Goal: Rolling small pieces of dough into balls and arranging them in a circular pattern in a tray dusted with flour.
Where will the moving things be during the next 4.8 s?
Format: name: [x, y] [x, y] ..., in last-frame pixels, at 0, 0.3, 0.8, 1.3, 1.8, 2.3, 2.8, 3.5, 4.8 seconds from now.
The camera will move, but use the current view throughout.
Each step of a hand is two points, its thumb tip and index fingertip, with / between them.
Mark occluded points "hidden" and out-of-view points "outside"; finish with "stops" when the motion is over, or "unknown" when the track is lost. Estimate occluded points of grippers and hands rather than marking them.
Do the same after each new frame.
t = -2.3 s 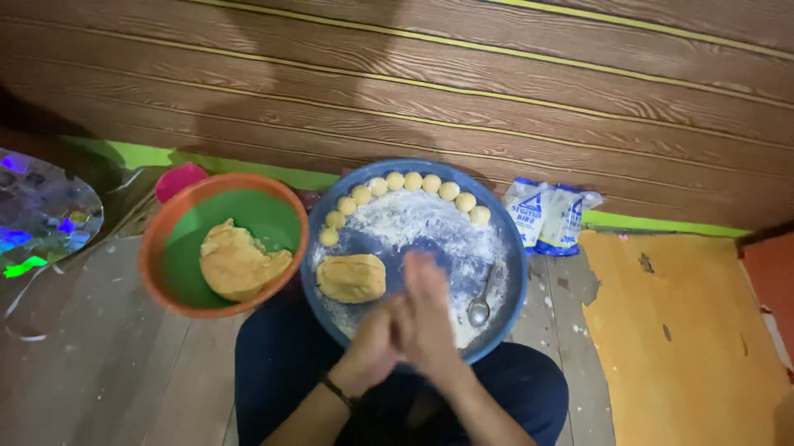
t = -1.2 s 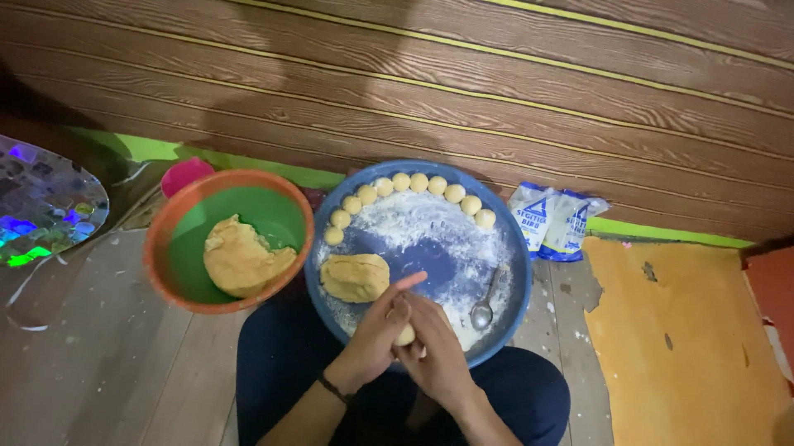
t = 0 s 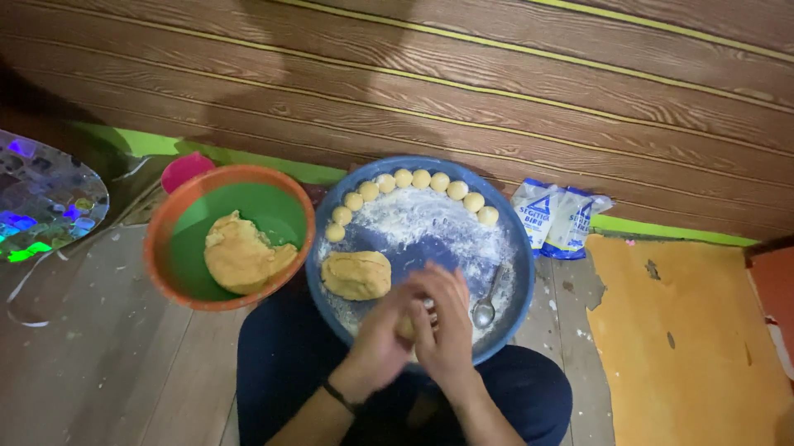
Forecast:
left hand: [407, 293]/[428, 285] [399, 316]/[407, 311] [380, 274]/[421, 270] [430, 328]/[436, 311] [400, 298]/[402, 319] [381, 275]/[398, 274] [423, 307]/[451, 304] [394, 282]/[413, 288] [380, 276]/[407, 256]
right hand: [414, 306]/[409, 281] [404, 319]/[403, 267] [363, 346]/[369, 292] [402, 314]/[408, 261] [402, 296]/[410, 251] [361, 345]/[362, 289] [402, 306]/[412, 257] [368, 339]/[372, 287] [389, 314]/[391, 268]

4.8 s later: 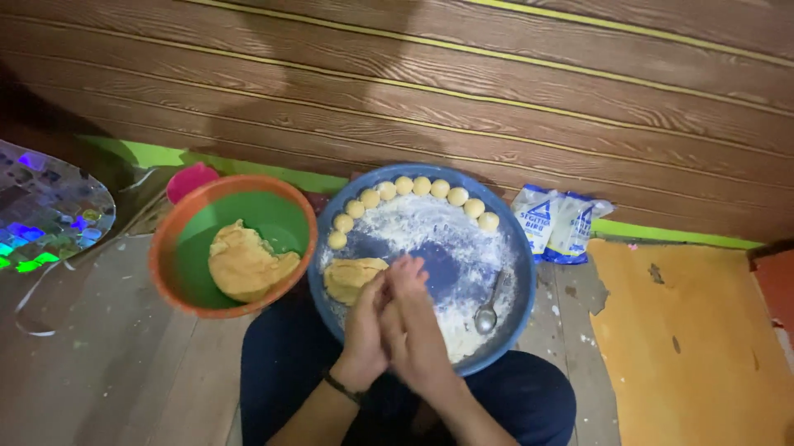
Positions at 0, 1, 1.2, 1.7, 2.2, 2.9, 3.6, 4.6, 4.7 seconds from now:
left hand: [381, 276]/[408, 256] [402, 293]/[415, 309] [377, 274]/[409, 255] [414, 297]/[458, 312] [403, 299]/[404, 321] [389, 284]/[414, 295] [365, 260]/[407, 248] [389, 302]/[406, 304] [434, 332]/[439, 299]
right hand: [390, 314]/[391, 268] [409, 289]/[415, 249] [366, 326]/[368, 278] [406, 322]/[405, 271] [406, 293]/[404, 255] [392, 332]/[402, 292] [366, 336]/[368, 283] [397, 301]/[407, 259] [384, 331]/[391, 277]

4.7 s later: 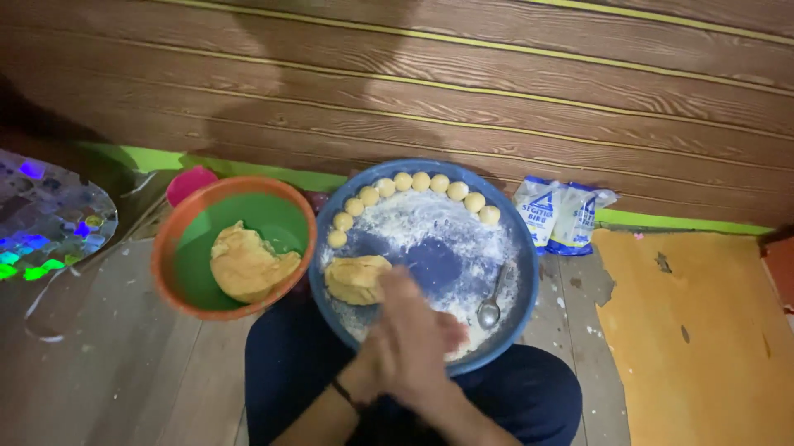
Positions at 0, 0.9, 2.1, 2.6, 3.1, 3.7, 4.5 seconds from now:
small yellow dough ball: hidden hidden hidden [500, 274] [495, 239] [493, 233] [500, 236]
left hand: [430, 334]/[433, 302] [413, 324]/[440, 309] [412, 306]/[408, 277] [404, 311]/[400, 319] [407, 317]/[401, 324] stops
right hand: [378, 335]/[383, 280] [374, 336]/[379, 290] [414, 320]/[397, 312] [485, 279]/[496, 263] [493, 250]/[503, 235] [486, 241]/[497, 224] [440, 324]/[442, 312]

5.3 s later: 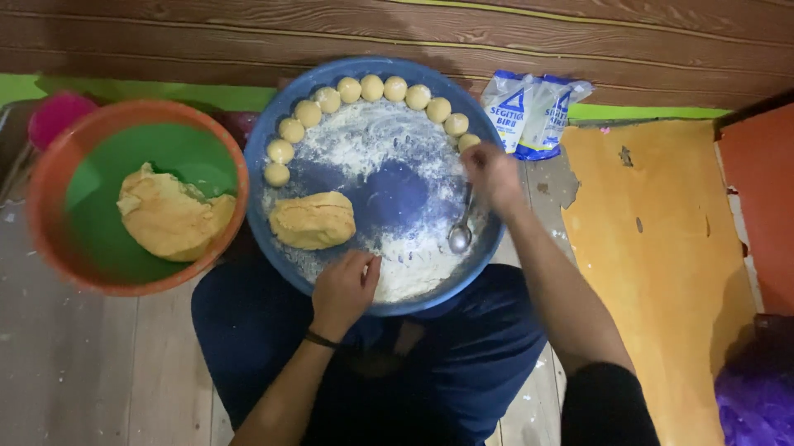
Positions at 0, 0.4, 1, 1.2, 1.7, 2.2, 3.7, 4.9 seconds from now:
oblong lump of yellow dough: [313, 221] [313, 221] [313, 221] [313, 221] [313, 221] [313, 221] [361, 203] [394, 185]
left hand: [378, 259]/[373, 264] [378, 257]/[373, 260] [378, 257]/[374, 261] [378, 259]/[373, 260] [379, 259]/[375, 263] [379, 260]/[371, 266] [363, 223]/[357, 173] [407, 195]/[383, 175]
right hand: [466, 159]/[466, 161] [470, 125]/[471, 121] [462, 147]/[467, 128] [465, 152]/[475, 132] [471, 131]/[472, 127] [397, 247]/[378, 224] [361, 228]/[364, 174] [414, 134]/[401, 161]

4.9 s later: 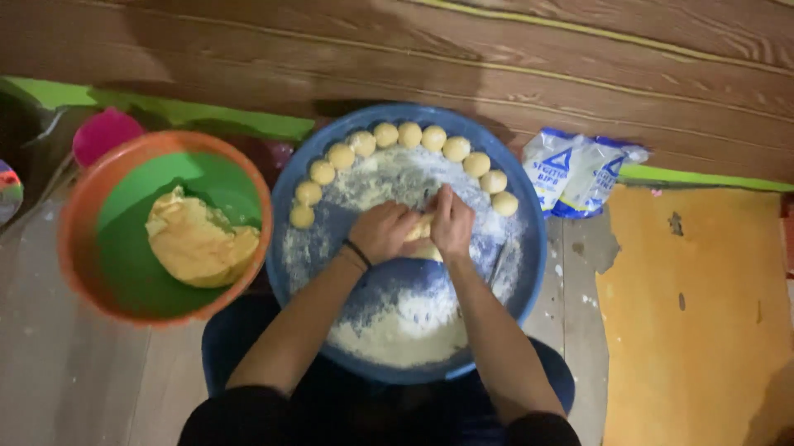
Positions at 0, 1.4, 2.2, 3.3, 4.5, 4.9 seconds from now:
oblong lump of yellow dough: [419, 234] [407, 257] [414, 232] [396, 259] [403, 242] [407, 229]
left hand: [431, 246]/[410, 221] [418, 200]/[412, 208] [415, 243]/[407, 206] [414, 241]/[416, 223] [410, 256]/[409, 212] [415, 241]/[396, 220]
right hand: [446, 187]/[429, 209] [426, 199]/[429, 199] [407, 255]/[421, 206] [414, 237]/[400, 229] [403, 261]/[414, 217] [404, 234]/[419, 220]

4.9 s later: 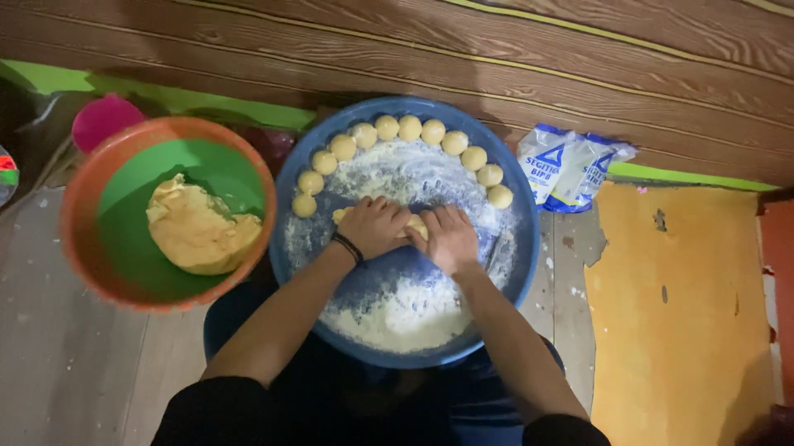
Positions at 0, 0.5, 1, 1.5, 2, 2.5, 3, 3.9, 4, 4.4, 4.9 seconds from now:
oblong lump of yellow dough: [409, 225] [406, 216] [410, 236] [412, 238] [411, 242] [411, 235] [412, 230] [408, 229] [414, 221] [415, 225] [408, 225]
left hand: [416, 238]/[399, 217] [399, 230]/[388, 196] [387, 243]/[374, 225] [412, 216]/[406, 214] [401, 195]/[396, 199] [364, 181]/[361, 212] [420, 197]/[422, 221] [411, 207]/[410, 220] [407, 210]/[408, 223] [392, 201]/[397, 217] [360, 214]/[359, 203]
right hand: [406, 230]/[421, 217] [415, 236]/[427, 200] [438, 252]/[437, 227] [432, 211]/[432, 211] [453, 199]/[447, 212] [474, 214]/[466, 228] [431, 203]/[421, 228] [406, 195]/[402, 224] [396, 185]/[392, 211] [404, 196]/[398, 216] [462, 224]/[463, 222]

